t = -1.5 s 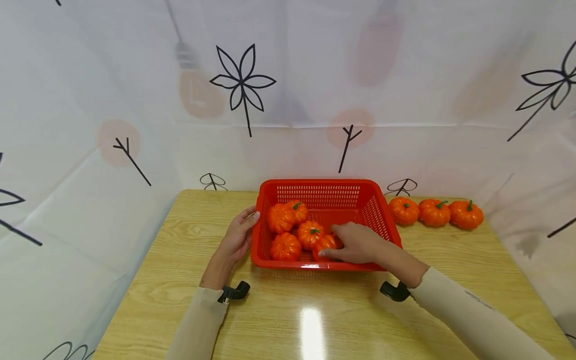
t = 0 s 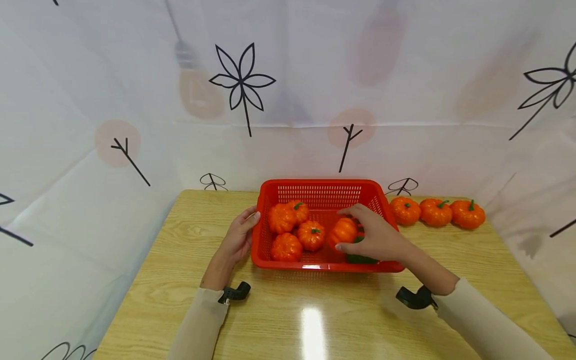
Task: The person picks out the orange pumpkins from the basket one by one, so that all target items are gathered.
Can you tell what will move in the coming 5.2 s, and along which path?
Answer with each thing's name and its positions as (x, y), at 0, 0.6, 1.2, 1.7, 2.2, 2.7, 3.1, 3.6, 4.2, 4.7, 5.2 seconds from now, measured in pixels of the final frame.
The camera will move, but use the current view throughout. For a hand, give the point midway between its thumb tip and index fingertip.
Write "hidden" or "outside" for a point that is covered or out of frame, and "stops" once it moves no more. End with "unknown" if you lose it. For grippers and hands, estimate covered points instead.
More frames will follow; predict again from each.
orange pumpkin: (344, 233) (369, 229) (396, 224) (415, 222) (423, 225) (417, 232) (415, 236) stops
right hand: (345, 232) (373, 229) (400, 224) (425, 221) (429, 224) (424, 233) (421, 237) (419, 237) (421, 230) (405, 225) (372, 221)

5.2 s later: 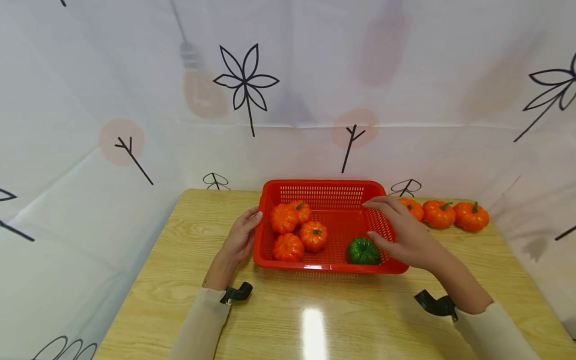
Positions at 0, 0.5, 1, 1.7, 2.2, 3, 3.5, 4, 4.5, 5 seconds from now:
orange pumpkin: (313, 235) (313, 235) (313, 235) (313, 240) (319, 238) (334, 230) (354, 220) (375, 219) (399, 223) (423, 233)
right hand: (375, 222) (336, 226) (320, 229) (316, 242) (323, 240) (339, 232) (360, 221) (382, 220) (407, 225) (432, 232)

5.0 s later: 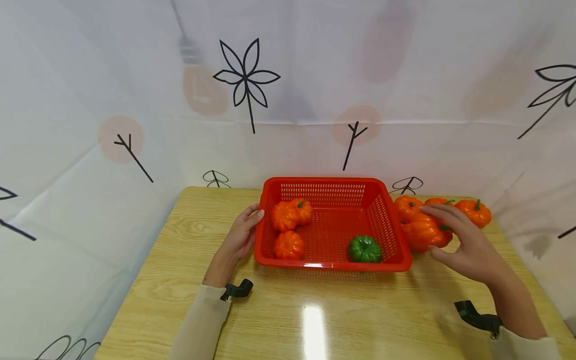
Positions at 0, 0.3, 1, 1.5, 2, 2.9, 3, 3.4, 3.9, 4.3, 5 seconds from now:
orange pumpkin: (427, 232) (442, 232) (452, 233) (455, 238) (451, 238) stops
right hand: (435, 230) (446, 233) (461, 231) (463, 236) (458, 237) (457, 225) (452, 221) (424, 209) (384, 206) (355, 200) (312, 206)

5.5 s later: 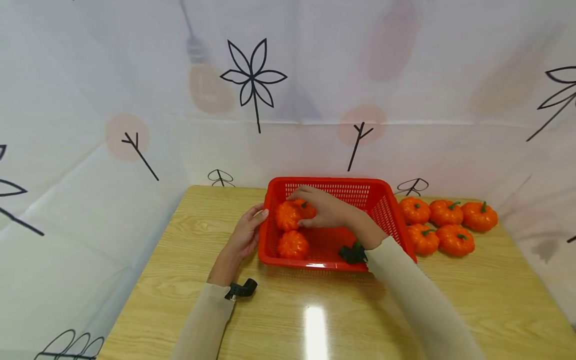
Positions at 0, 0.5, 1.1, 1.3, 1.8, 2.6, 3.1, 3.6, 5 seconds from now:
orange pumpkin: (289, 216) (287, 218) (287, 218) (288, 215) (291, 213) (308, 212) (330, 218) (356, 228) (448, 218)
right hand: (300, 212) (289, 219) (290, 218) (292, 216) (293, 214) (310, 211) (331, 219) (357, 228) (457, 220)

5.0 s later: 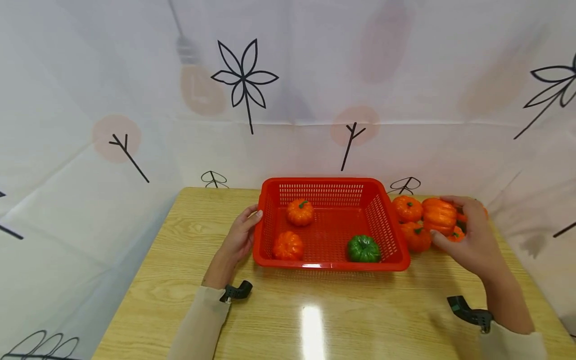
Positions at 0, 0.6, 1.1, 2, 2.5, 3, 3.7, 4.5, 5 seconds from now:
orange pumpkin: (439, 216) (471, 218) (480, 223) (484, 234) (481, 237) stops
right hand: (448, 218) (479, 214) (490, 221) (494, 230) (492, 236) (492, 234) (479, 218) (397, 222) (361, 225)

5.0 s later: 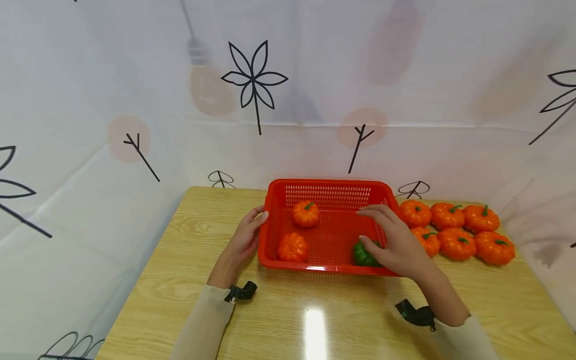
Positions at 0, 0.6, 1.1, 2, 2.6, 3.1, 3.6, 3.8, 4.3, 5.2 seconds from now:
orange pumpkin: (293, 248) (293, 248) (293, 248) (293, 248) (294, 248) (298, 239) (305, 237) (313, 235) (339, 239) (390, 239)
right hand: (367, 228) (338, 224) (319, 231) (302, 246) (303, 249) (305, 242) (312, 238) (317, 237) (344, 240) (399, 241)

